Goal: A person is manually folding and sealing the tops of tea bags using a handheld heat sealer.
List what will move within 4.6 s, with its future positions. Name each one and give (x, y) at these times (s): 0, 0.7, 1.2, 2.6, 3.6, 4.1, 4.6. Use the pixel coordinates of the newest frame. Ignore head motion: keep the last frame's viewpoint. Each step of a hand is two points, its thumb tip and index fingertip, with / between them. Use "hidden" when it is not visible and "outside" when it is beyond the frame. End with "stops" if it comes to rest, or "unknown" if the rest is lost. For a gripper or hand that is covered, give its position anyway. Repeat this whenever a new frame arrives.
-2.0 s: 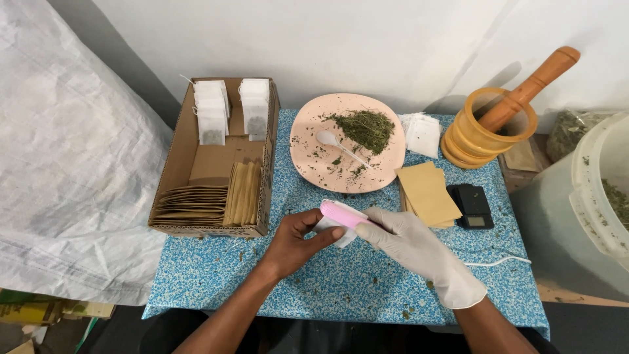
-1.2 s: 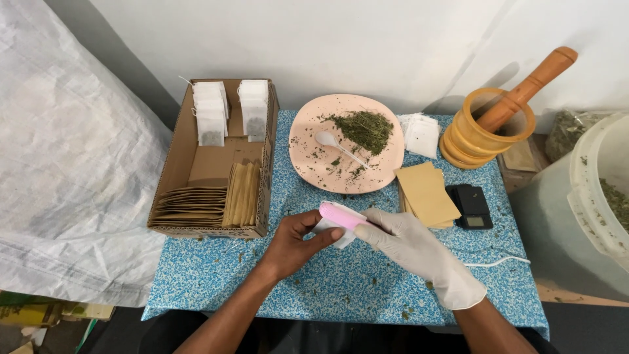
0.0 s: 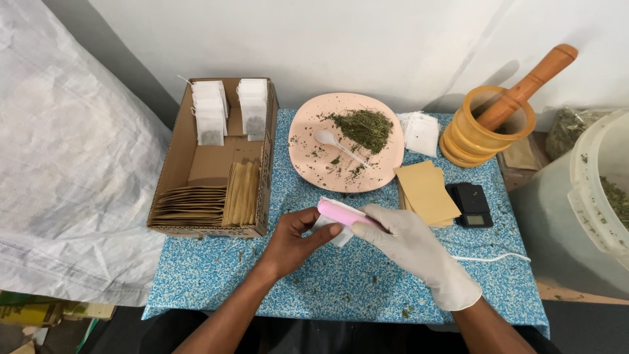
right hand: (351, 224)/(352, 231) (353, 221)/(350, 220) (353, 221)/(353, 218) (353, 223)/(351, 227) (352, 222)/(350, 232) (353, 225)/(350, 232) (353, 227)/(350, 225)

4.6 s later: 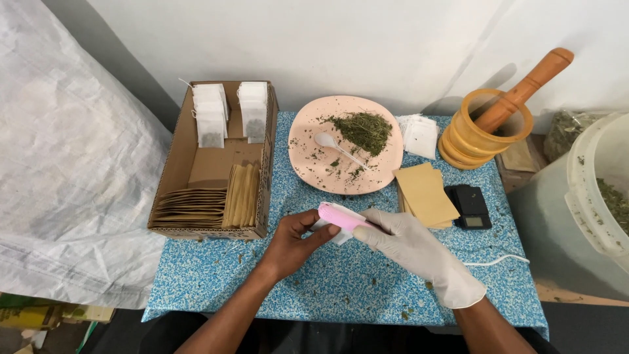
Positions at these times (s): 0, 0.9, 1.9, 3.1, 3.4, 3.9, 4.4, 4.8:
pink handheld heat sealer: (356, 221) (379, 224) (362, 235) (373, 242) stops
white tea bag: (335, 227) (319, 204) (320, 204) (319, 204) (319, 204) (319, 203) (322, 205) (329, 216)
brown paper envelope: (427, 195) (427, 195) (427, 195) (426, 198) (426, 195) (427, 190) (428, 176) (379, 181)
left hand: (338, 228)/(339, 231) (318, 207)/(321, 215) (319, 206)/(323, 214) (318, 205)/(321, 212) (317, 205)/(321, 213) (317, 209)/(321, 210) (320, 211)/(324, 212) (327, 222)/(329, 222)
right hand: (352, 229)/(349, 227) (364, 239)/(372, 216) (355, 250)/(360, 218) (437, 230)/(421, 201) (432, 224)/(430, 211) (443, 206)/(444, 203) (463, 182)/(447, 173) (415, 182)/(401, 176)

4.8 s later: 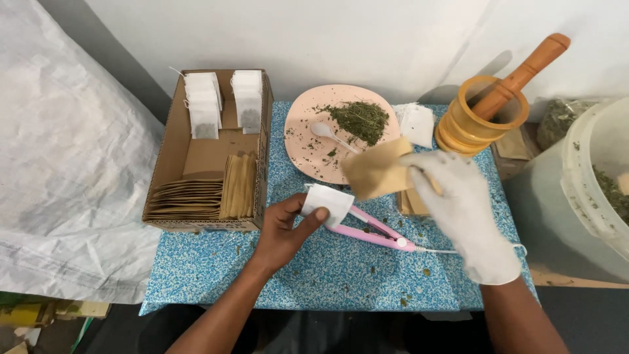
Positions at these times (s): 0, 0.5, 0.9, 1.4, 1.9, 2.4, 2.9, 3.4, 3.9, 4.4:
white tea bag: (327, 206) (339, 218) (343, 220) (345, 228) (343, 225) (339, 221) (393, 177) (355, 247) (361, 254) (367, 262)
brown paper envelope: (378, 169) (340, 218) (338, 228) (334, 244) (334, 240) (334, 233) (326, 211) (330, 223) (322, 230) (334, 243)
left hand: (326, 212)/(328, 212) (337, 224)/(341, 223) (341, 226)/(345, 226) (344, 239)/(355, 227) (341, 235)/(349, 206) (339, 229)/(347, 219) (319, 227)/(317, 228) (329, 232)/(305, 253) (333, 220)/(321, 234) (331, 227)/(319, 242)
right hand: (414, 170)/(400, 164) (363, 203)/(349, 207) (359, 213)/(347, 214) (340, 234)/(322, 203) (349, 224)/(335, 196) (351, 225)/(342, 230) (395, 185)/(386, 184) (346, 224)/(352, 234) (328, 238)/(344, 254) (342, 231)/(354, 248)

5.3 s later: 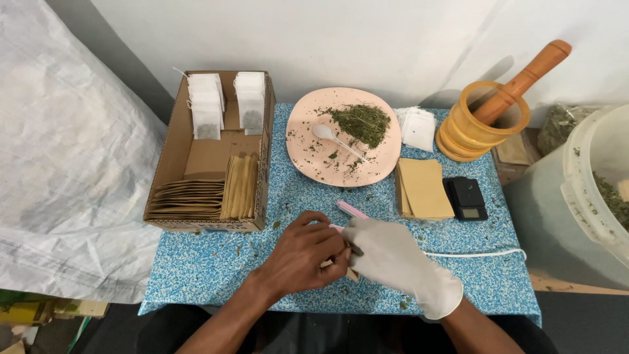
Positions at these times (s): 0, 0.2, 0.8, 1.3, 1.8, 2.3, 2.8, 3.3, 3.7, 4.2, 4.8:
white tea bag: (367, 272) (367, 274) hidden hidden hidden (397, 188) (370, 203) (353, 201) (348, 203) (344, 205) hidden
brown paper envelope: (342, 263) (342, 250) (349, 253) (350, 255) (349, 244) (336, 224) (339, 227) (332, 219) stops
left hand: (348, 249)/(333, 259) (353, 260)/(347, 228) (361, 281)/(365, 222) (364, 279)/(363, 223) (361, 264)/(361, 217) (354, 245)/(336, 195) (359, 253)/(337, 197) (357, 247)/(327, 188) (352, 236)/(324, 191) (349, 231)/(325, 190) (341, 228)/(331, 193)
right hand: (348, 249)/(351, 251) (339, 247)/(357, 271) (375, 248)/(343, 237) (351, 252)/(329, 222) (358, 234)/(353, 229) (404, 193)/(398, 179) (376, 207)/(365, 194) (359, 211)/(349, 200) (350, 217)/(348, 174) (347, 214)/(336, 206) (337, 224)/(332, 213)

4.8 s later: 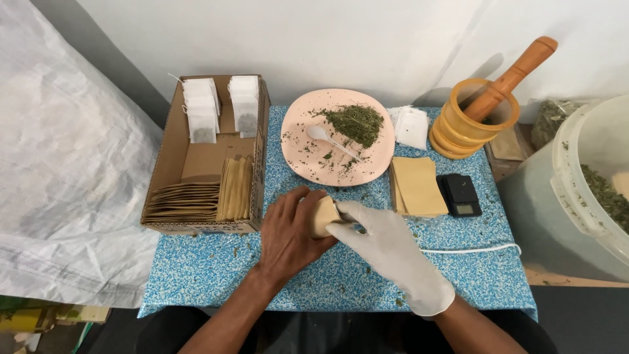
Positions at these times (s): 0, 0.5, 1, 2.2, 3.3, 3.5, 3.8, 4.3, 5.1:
brown paper envelope: (325, 216) (329, 221) (323, 243) (329, 242) (334, 234) (334, 233) (332, 227) (326, 220) (324, 216)
left hand: (335, 227)/(324, 192) (335, 246)/(338, 202) (321, 257)/(349, 226) (336, 251)/(348, 222) (314, 241)/(340, 204) (315, 243)/(341, 206) (316, 238)/(337, 198) (326, 231)/(336, 197) (334, 231)/(342, 193)
right hand: (330, 222)/(325, 212) (346, 227)/(332, 229) (339, 251)/(351, 258) (352, 245)/(358, 251) (345, 247)/(355, 244) (345, 247)/(360, 248) (341, 240)/(355, 243) (340, 229)/(339, 228) (348, 224)/(343, 186)

